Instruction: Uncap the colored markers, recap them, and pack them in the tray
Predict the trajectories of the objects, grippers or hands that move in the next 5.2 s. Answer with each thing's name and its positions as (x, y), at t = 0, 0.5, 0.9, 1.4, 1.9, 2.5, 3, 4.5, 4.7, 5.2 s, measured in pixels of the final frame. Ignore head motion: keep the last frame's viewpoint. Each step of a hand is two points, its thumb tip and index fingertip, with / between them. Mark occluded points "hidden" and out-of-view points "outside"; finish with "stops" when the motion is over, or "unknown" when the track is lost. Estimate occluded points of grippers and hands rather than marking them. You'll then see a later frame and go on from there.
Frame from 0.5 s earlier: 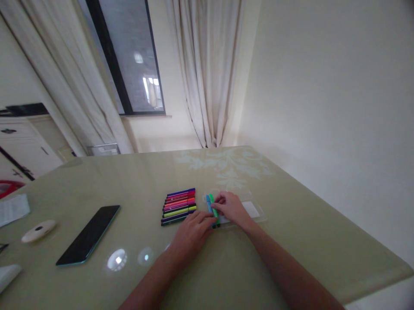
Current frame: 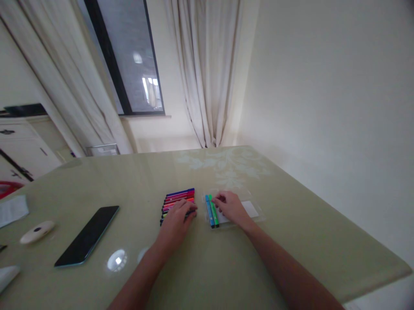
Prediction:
dark green marker: (178, 219) (187, 216) (199, 218) (202, 217) (221, 205) (218, 210) stops
dark navy marker: (175, 217) (175, 217) (175, 217) (175, 217) (175, 217) (175, 217) (175, 217) (222, 209) stops
yellow marker: (178, 212) (178, 212) (178, 212) (178, 212) (178, 212) (178, 212) (178, 212) (178, 212) (178, 212) (188, 209)
left hand: (196, 214)/(199, 212) (194, 208)/(194, 208) (197, 204)/(198, 200) (201, 205)/(200, 207) (213, 228)/(218, 216) (212, 228)/(222, 220) (202, 217)/(206, 214) (215, 230)/(226, 218) (213, 231)/(225, 221) (189, 211)/(192, 208)
right hand: (212, 200)/(214, 205) (209, 198)/(210, 203) (202, 204)/(204, 207) (200, 209)/(201, 211) (216, 200)/(219, 199) (214, 207)/(217, 207) (215, 203)/(216, 206) (218, 203)/(220, 201) (217, 204)/(219, 205) (217, 197)/(219, 203)

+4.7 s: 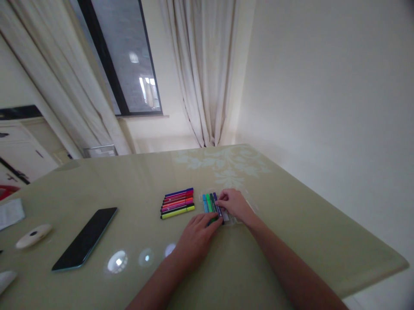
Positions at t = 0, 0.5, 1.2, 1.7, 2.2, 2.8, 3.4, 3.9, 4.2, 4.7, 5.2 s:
yellow marker: (178, 213) (186, 209) (198, 211) (223, 198) (221, 208) stops
black marker: (177, 208) (177, 208) (177, 208) (177, 208) (177, 208) (189, 206) (192, 213) (201, 214) (199, 215) (221, 201) (225, 209)
left hand: (212, 230)/(224, 220) (188, 211)/(192, 208) (191, 199)/(191, 197) (209, 221)/(212, 207) (215, 236)/(224, 220) (189, 210)/(194, 204) (191, 201)/(192, 197) (199, 204)/(195, 205) (199, 203)/(191, 209) (212, 226)/(215, 215) (223, 246)/(229, 225)
right hand: (216, 204)/(218, 204) (216, 196)/(218, 202) (205, 200)/(206, 206) (216, 196)/(219, 196) (218, 205)/(220, 204) (218, 200)/(221, 205) (209, 197)/(211, 204) (199, 214)/(201, 212) (199, 214)/(200, 213) (218, 201)/(220, 197) (224, 206)/(225, 205)

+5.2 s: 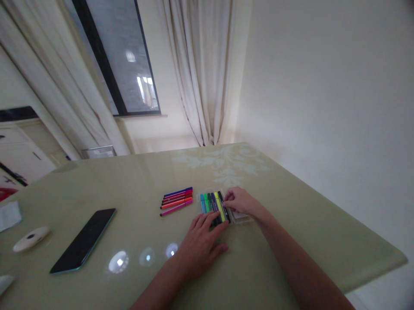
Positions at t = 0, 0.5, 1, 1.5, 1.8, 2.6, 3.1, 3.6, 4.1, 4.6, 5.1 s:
black marker: (224, 208) (222, 208) (217, 207) stops
pink marker: (177, 208) (177, 208) (182, 200) (201, 210) (218, 201) (223, 203) (221, 206) (223, 209) stops
orange marker: (177, 203) (177, 203) (177, 203) (177, 203) (177, 203) (177, 203) (177, 203) (181, 206) (200, 204) (203, 203) (230, 197)
left hand: (224, 245)/(229, 223) (194, 213)/(198, 208) (181, 202)/(182, 202) (199, 204)/(198, 202) (205, 212)/(206, 205) (210, 226)/(219, 216) (211, 226)/(219, 215) (175, 206)/(176, 204) (197, 204)/(198, 203) (202, 208)/(202, 207) (173, 205)/(175, 200)
right hand: (224, 205)/(225, 204) (222, 205)/(223, 202) (216, 204)/(218, 202) (200, 210)/(201, 209) (215, 199)/(215, 200) (221, 200)/(222, 205) (220, 203)/(224, 208) (221, 197)/(224, 204) (205, 201)/(204, 203) (206, 197)/(204, 196) (228, 188)/(226, 191)

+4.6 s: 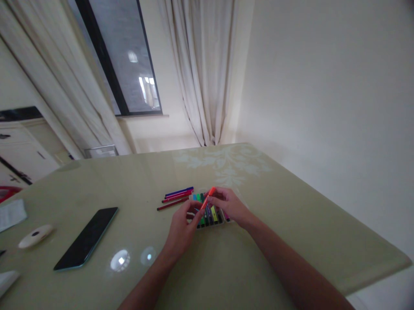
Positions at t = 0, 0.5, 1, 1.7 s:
orange marker: (205, 203) (231, 197) (227, 205) (227, 205)
dark red marker: (172, 204) (172, 204) (180, 203) (187, 206)
left hand: (203, 207)/(203, 207) (174, 204)/(176, 199) (174, 205)/(174, 206) (188, 197)/(187, 195)
right hand: (207, 197)/(205, 196) (229, 188)/(227, 191) (223, 197)/(225, 197) (222, 196)/(226, 200)

